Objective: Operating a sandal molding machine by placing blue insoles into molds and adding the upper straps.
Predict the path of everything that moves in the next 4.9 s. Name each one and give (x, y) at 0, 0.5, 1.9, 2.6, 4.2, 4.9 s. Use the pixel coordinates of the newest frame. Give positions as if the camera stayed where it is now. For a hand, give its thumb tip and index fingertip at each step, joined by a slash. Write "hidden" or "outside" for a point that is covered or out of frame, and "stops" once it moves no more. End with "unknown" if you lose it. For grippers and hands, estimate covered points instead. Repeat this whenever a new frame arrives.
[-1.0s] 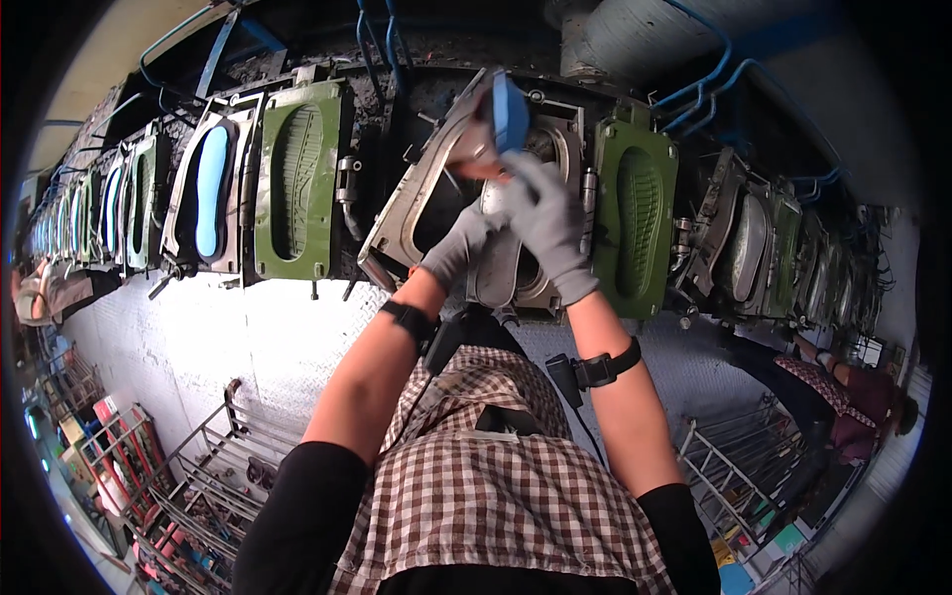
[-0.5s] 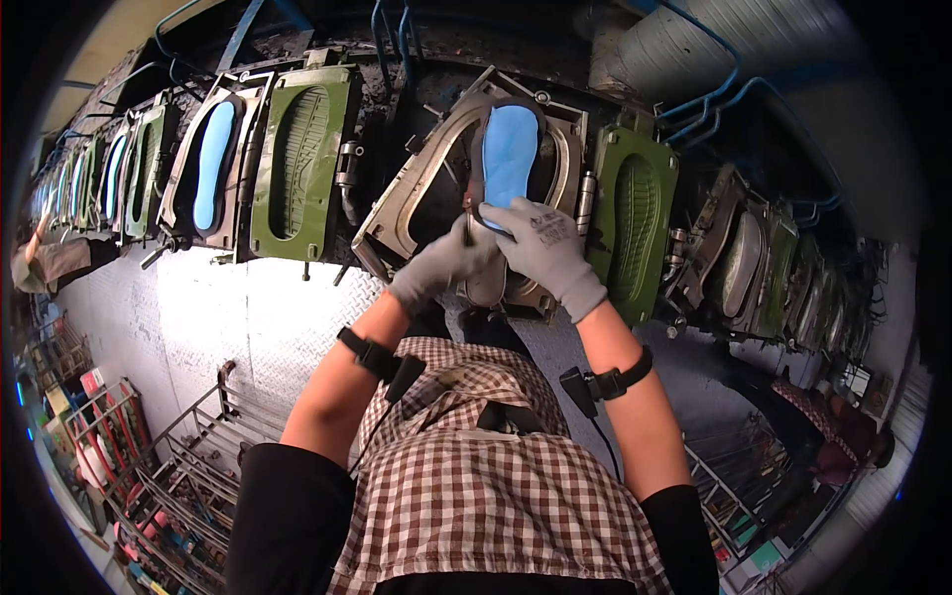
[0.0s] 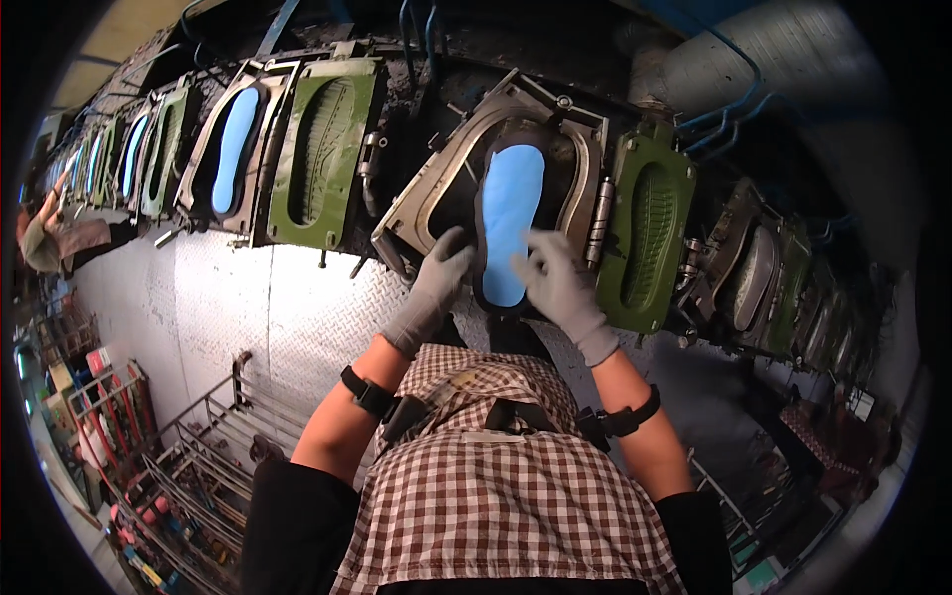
blue insole with dark sandal upper: (510, 223) (526, 220) (535, 215) (541, 221) (535, 201) (535, 201)
hinged metal mold frame: (443, 181) (443, 181) (531, 222) (542, 225) (532, 211) (532, 211)
metal mold latch handle: hidden hidden hidden (504, 356) (507, 342) (533, 341)
left hand: (479, 257)/(477, 238) (527, 192)/(528, 187) (497, 331)/(508, 327) (507, 273)/(518, 257) (530, 337)/(530, 347) (545, 317)/(551, 323)
right hand: (515, 262)/(527, 229) (536, 230)/(555, 218) (533, 175)/(529, 141) (538, 273)/(530, 261) (506, 262)/(500, 237) (521, 142)/(531, 117)

